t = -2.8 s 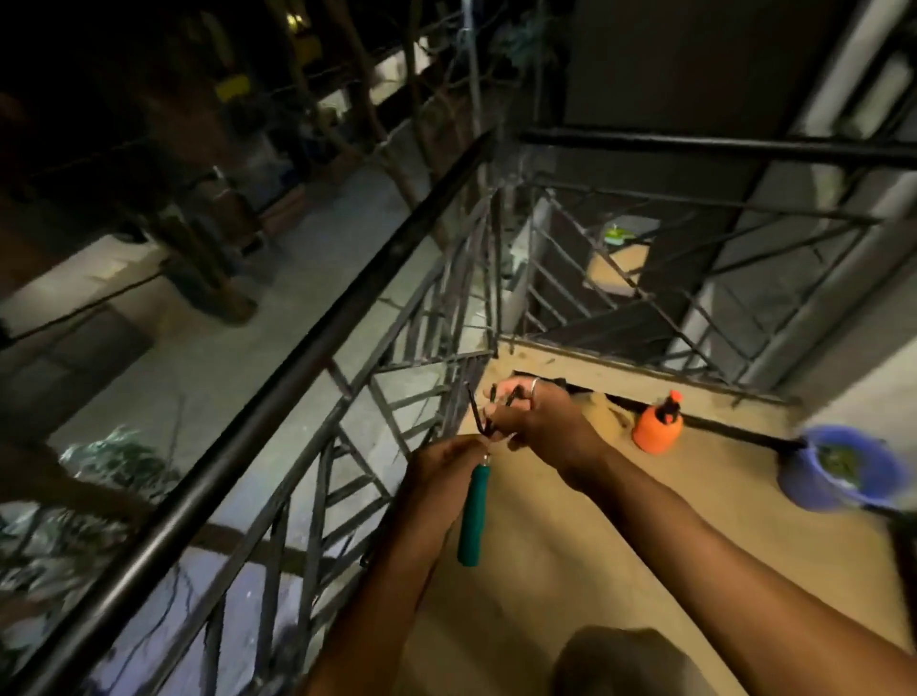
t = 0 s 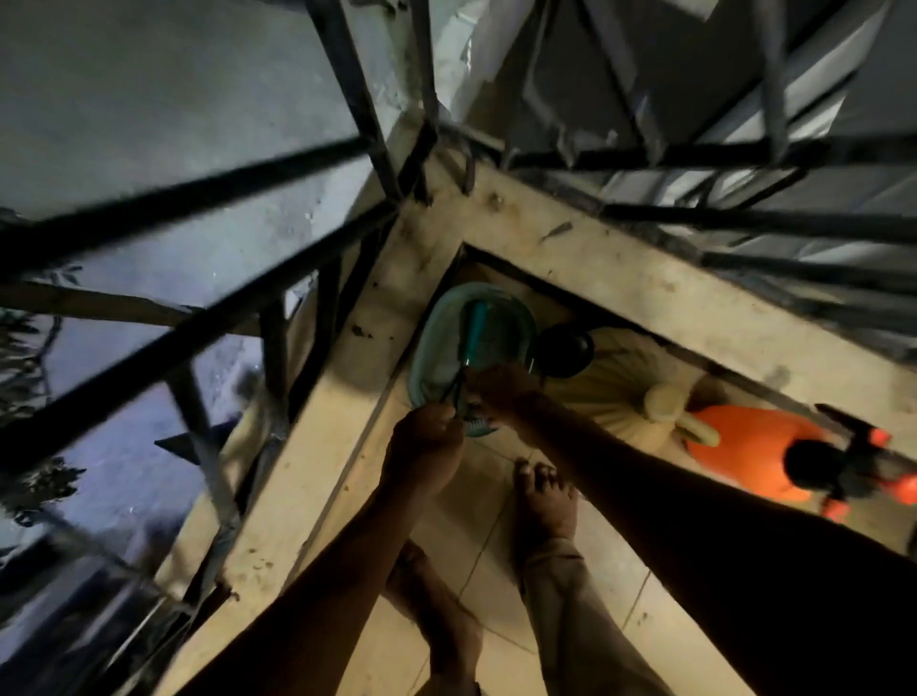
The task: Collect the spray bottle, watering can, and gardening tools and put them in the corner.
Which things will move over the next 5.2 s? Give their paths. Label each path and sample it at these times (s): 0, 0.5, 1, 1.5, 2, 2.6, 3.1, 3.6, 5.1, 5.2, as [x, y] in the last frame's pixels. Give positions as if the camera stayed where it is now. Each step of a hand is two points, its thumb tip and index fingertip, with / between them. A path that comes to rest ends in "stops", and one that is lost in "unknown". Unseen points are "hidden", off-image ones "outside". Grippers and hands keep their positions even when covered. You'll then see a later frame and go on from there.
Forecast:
teal-handled hand cultivator: [467, 353] [469, 488] hidden hidden hidden hidden hidden hidden hidden hidden

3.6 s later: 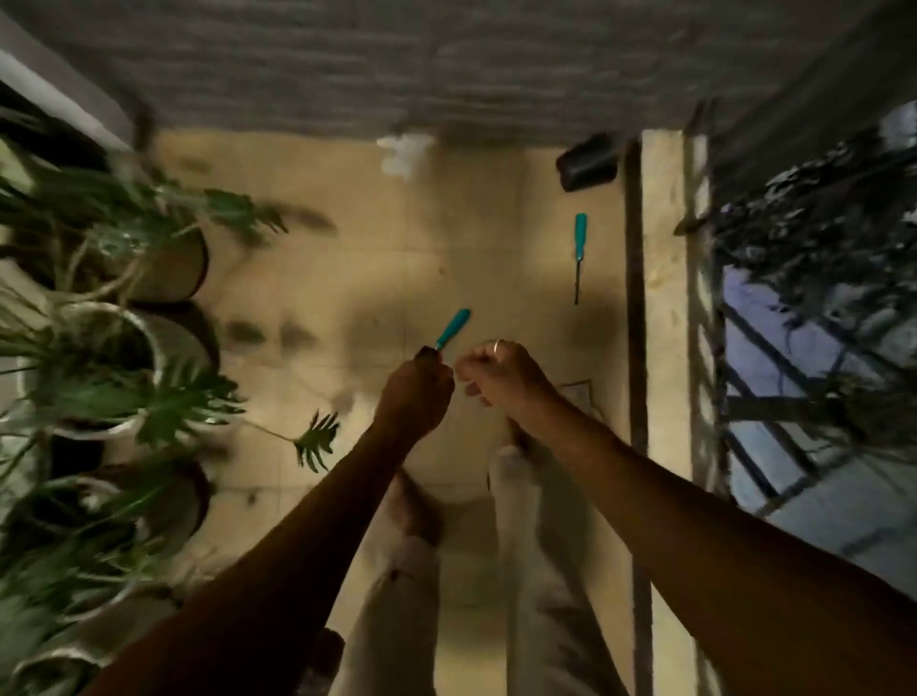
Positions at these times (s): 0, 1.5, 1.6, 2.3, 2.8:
teal-handled trowel: [441, 342] [585, 249] [634, 217] hidden hidden
left hand: [442, 372]/[440, 380] [630, 198]/[595, 200] [703, 153]/[638, 163] unknown
right hand: [459, 364]/[457, 362] [625, 309]/[621, 244] [695, 327]/[696, 217] unknown

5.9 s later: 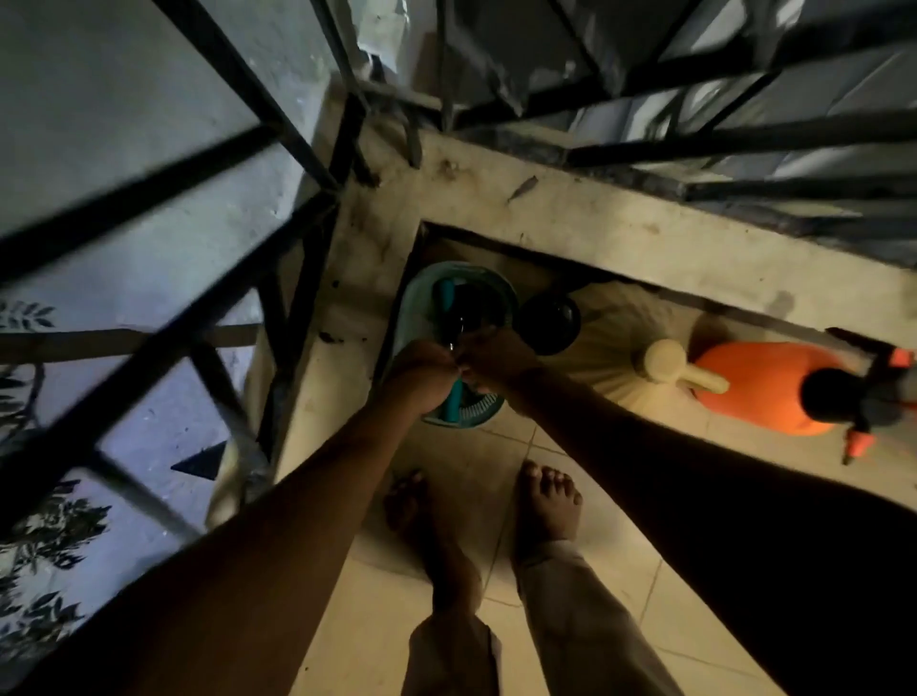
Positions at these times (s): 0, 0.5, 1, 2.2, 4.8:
teal-handled trowel: [458, 366] [504, 681] hidden hidden hidden

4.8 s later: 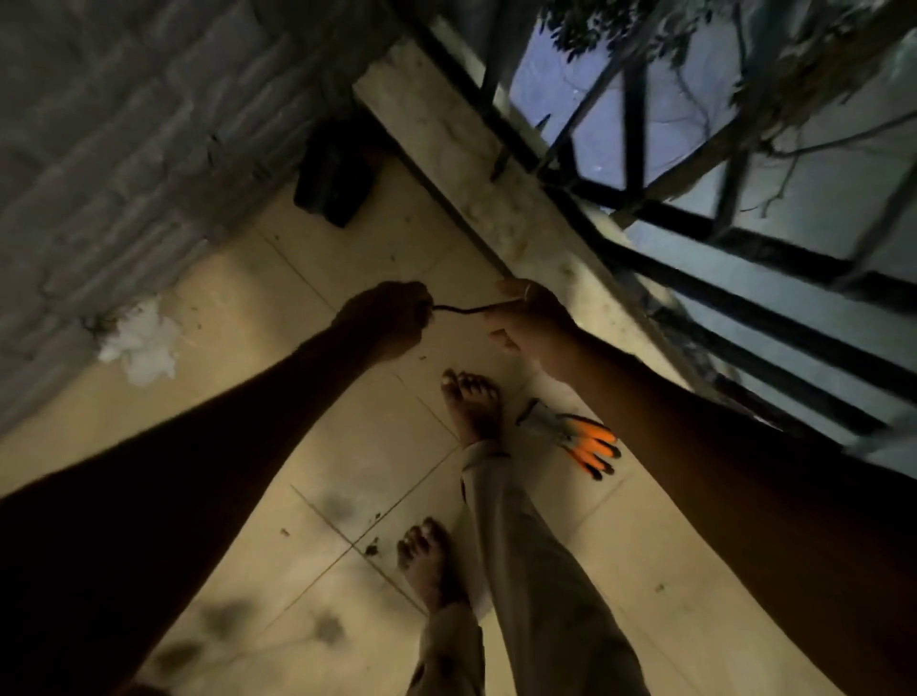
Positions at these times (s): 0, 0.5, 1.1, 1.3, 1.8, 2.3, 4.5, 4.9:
thin teal-handled weeder: [437, 307] hidden hidden hidden hidden hidden outside outside

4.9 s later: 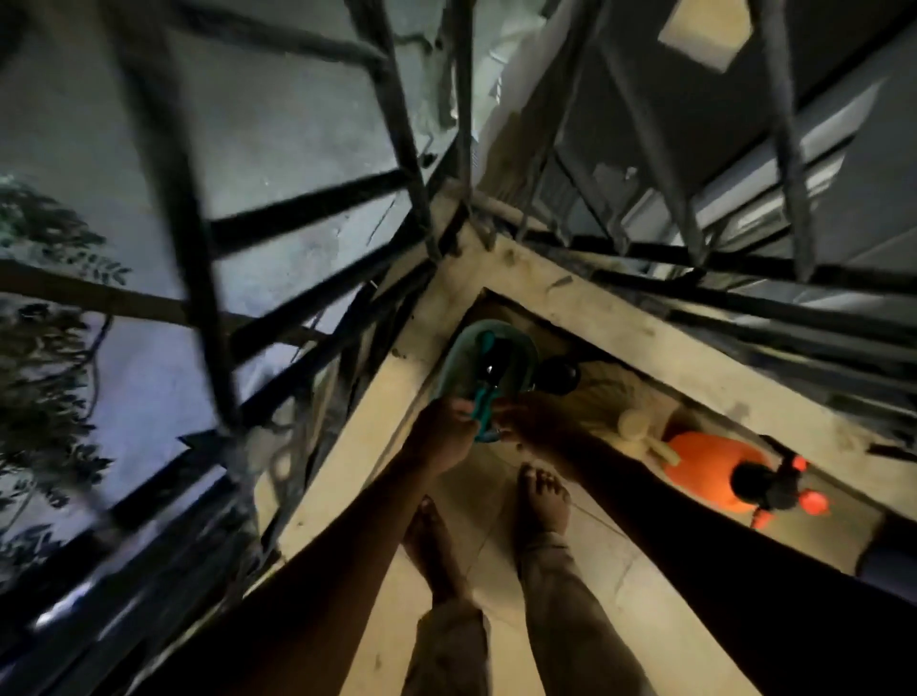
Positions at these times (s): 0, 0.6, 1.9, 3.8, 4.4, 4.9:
left hand: [472, 426]/[473, 415] outside unknown
right hand: [499, 421]/[495, 410] outside unknown

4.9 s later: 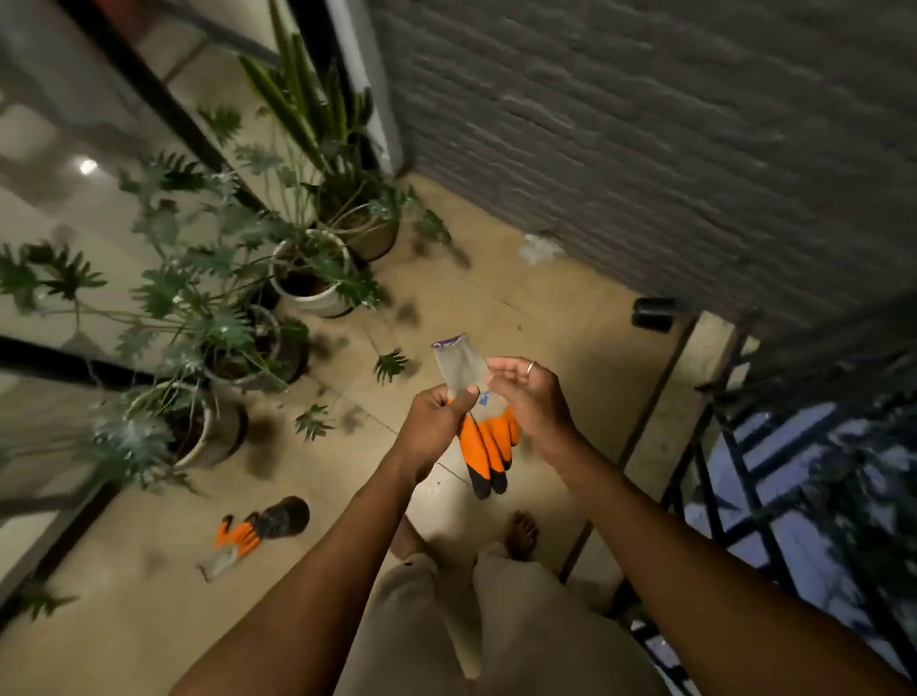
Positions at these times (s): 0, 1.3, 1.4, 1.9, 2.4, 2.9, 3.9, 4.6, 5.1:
orange and grey gardening glove: [477, 416] [134, 647] [166, 633] [198, 625] outside outside outside hidden outside
orange and grey gardening glove: [229, 547] [229, 547] [229, 547] [227, 556] [62, 644] outside outside outside outside
left hand: [476, 391]/[475, 419] [128, 629]/[136, 631] [160, 618]/[169, 618] [193, 615]/[200, 613] outside outside outside unknown
right hand: [494, 385]/[489, 371] [165, 585]/[171, 578] [193, 576]/[202, 563] [212, 567]/[213, 563] [30, 661]/[30, 656] outside unknown

